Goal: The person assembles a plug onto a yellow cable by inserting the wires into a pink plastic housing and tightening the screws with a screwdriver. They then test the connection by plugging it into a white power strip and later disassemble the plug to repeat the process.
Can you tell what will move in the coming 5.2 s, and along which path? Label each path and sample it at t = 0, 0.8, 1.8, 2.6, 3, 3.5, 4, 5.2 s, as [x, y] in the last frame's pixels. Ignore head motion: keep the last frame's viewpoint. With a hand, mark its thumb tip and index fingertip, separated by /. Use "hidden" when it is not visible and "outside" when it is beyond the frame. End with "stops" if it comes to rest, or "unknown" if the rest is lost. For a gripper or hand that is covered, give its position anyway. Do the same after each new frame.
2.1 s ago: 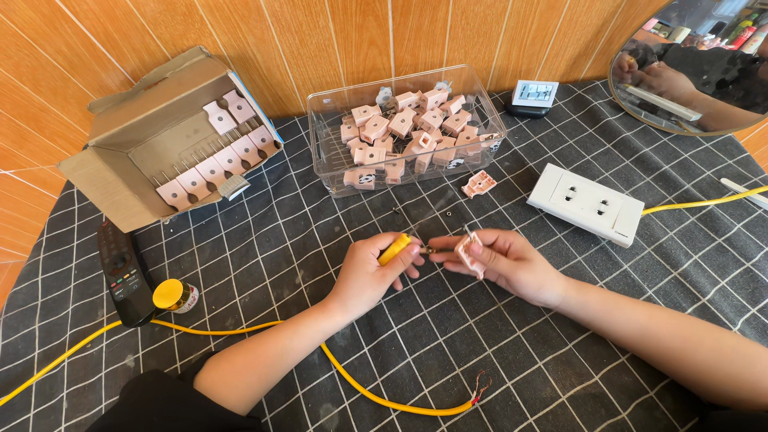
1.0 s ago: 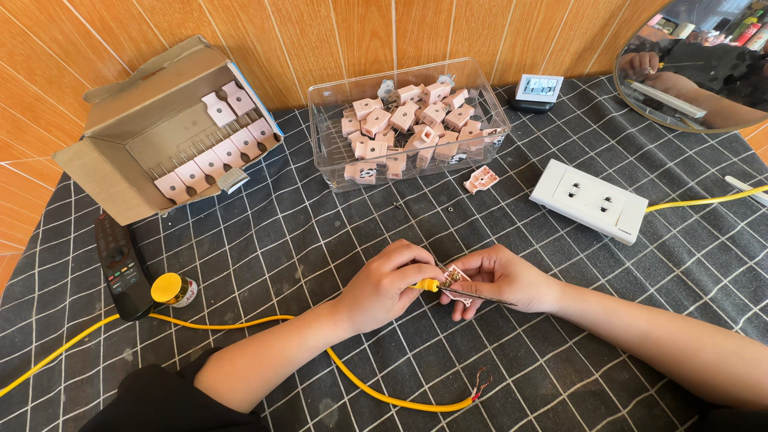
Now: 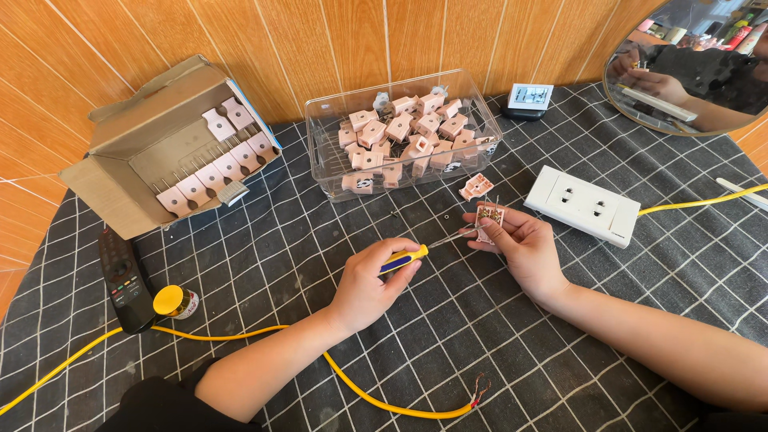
yellow and blue screwdriver: [420, 252] [416, 255] [423, 262] [393, 234] [392, 233] [398, 226] stops
pink plug body with prongs: [490, 222] [486, 226] [478, 232] [472, 222] [454, 255] [481, 239] [474, 244] [454, 267]
pink plug cover: [476, 186] [476, 186] [476, 186] [475, 186] [452, 245] [444, 258] [426, 280] [442, 273]
left hand: [419, 260]/[419, 247] [414, 260]/[417, 252] [425, 268]/[436, 271] [391, 256]/[397, 243] [391, 255]/[396, 241] [438, 302]/[449, 267] [435, 292]/[434, 273] [433, 289]/[444, 254]
right hand: [483, 220]/[476, 205] [475, 229]/[472, 210] [468, 238]/[465, 215] [467, 225]/[468, 224] [455, 274]/[458, 280] [481, 231]/[460, 250] [472, 238]/[455, 252] [462, 269]/[436, 262]

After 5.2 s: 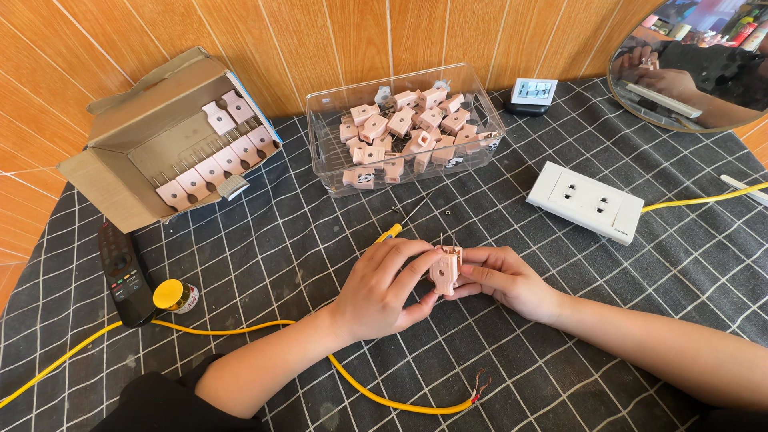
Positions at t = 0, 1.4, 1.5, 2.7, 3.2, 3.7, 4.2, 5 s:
pink plug body with prongs: [454, 265] [479, 233] [476, 233] [464, 236] [447, 256] [440, 248] [426, 242] [440, 259]
pink plug cover: [442, 272] [477, 234] [474, 234] [463, 237] [444, 256] [437, 248] [425, 243] [438, 260]
left hand: [432, 288]/[444, 253] [382, 224]/[391, 211] [387, 224]/[396, 210] [430, 255]/[430, 248] [445, 268]/[447, 263] [441, 256]/[437, 243] [430, 247]/[427, 233] [442, 267]/[439, 247]
right hand: [462, 267]/[435, 260] [475, 231]/[461, 236] [471, 231]/[458, 239] [456, 253]/[452, 241] [447, 281]/[438, 262] [448, 272]/[440, 245] [456, 253]/[450, 211] [464, 240]/[465, 237]

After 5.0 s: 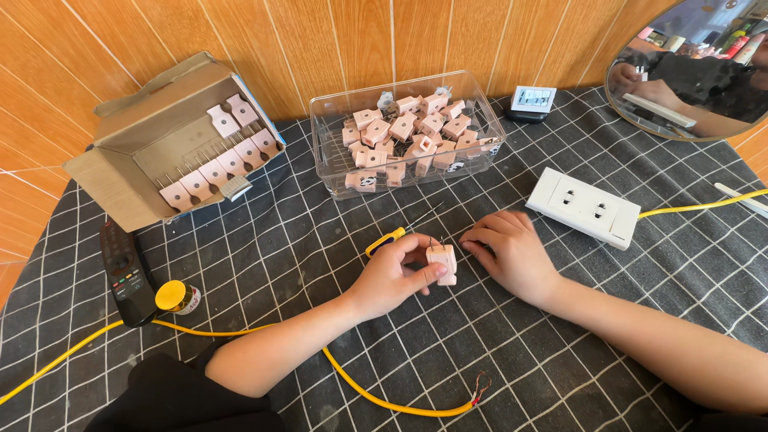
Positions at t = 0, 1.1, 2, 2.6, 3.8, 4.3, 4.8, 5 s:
yellow and blue screwdriver: [397, 234] hidden [377, 246] [400, 262] [408, 262] [422, 256] [430, 259] [413, 266]
pink plug body with prongs: [443, 263] [452, 258] [468, 233] stops
pink plug cover: [440, 264] [452, 259] [468, 234] [468, 233] [467, 236] stops
left hand: [445, 270]/[442, 251] [439, 263]/[432, 242] [391, 256]/[383, 256] [409, 270]/[420, 259] [424, 256]/[421, 256] [412, 276]/[427, 264] [418, 269]/[427, 267] [432, 271]/[424, 252]
right hand: [466, 244]/[467, 242] [453, 280]/[447, 260] [467, 244]/[463, 234] [473, 246]/[463, 231] [468, 248]/[464, 235] stops

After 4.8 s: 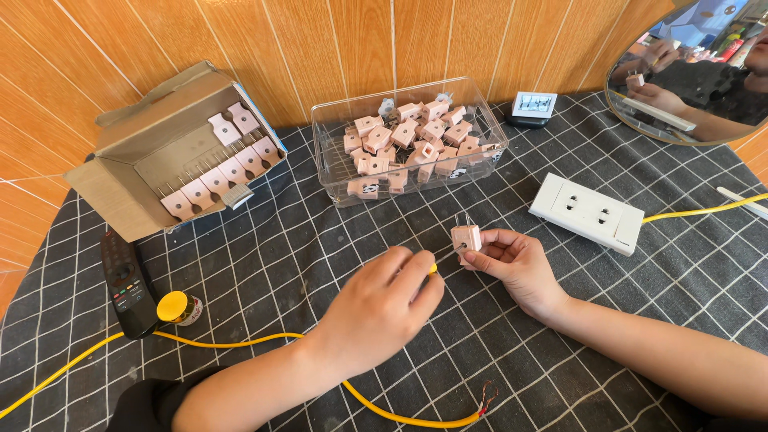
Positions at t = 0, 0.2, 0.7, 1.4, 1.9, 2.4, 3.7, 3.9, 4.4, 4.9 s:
yellow and blue screwdriver: [432, 268] [415, 275] [413, 276] [433, 264] [423, 262] [427, 263] [424, 266] [427, 269] [429, 274] [437, 281]
pink plug body with prongs: [467, 241] [467, 241] [466, 239] [466, 237] [466, 237] [465, 237] [474, 235] [474, 236] [477, 235] [480, 232]
pink plug cover: [463, 242] [463, 242] [463, 240] [463, 239] [463, 238] [463, 238] [473, 236] stops
left hand: [420, 276]/[429, 275] [433, 278]/[425, 260] [440, 285]/[429, 256] [423, 271]/[433, 277] [426, 272]/[431, 264] [422, 270]/[425, 253] [425, 272]/[421, 263] [427, 275]/[425, 266] [430, 283]/[420, 275] [444, 295]/[425, 274]
right hand: [468, 258]/[467, 243] [468, 258]/[465, 242] [469, 256]/[466, 239] [469, 254]/[465, 239] [469, 253]/[465, 237] [464, 250]/[465, 238] [471, 248]/[467, 233] [471, 249]/[469, 233] [471, 252]/[473, 235] [476, 252]/[482, 235]

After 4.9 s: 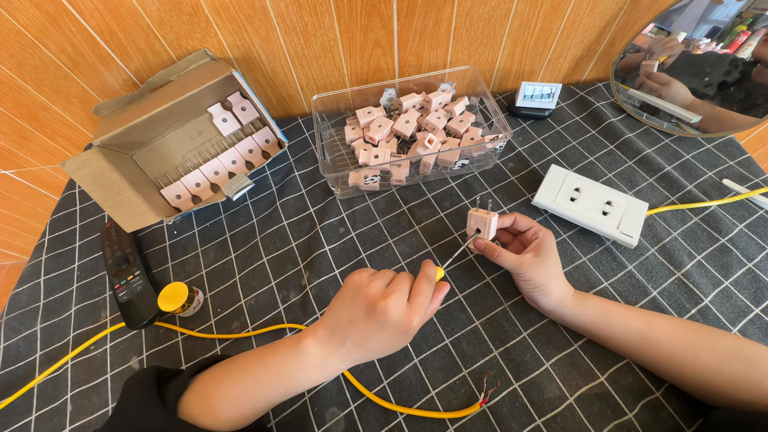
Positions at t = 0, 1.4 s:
yellow and blue screwdriver: [439, 274] [414, 268]
left hand: [446, 288]/[427, 266] [431, 272]/[447, 266]
right hand: [478, 245]/[484, 228] [479, 251]/[498, 237]

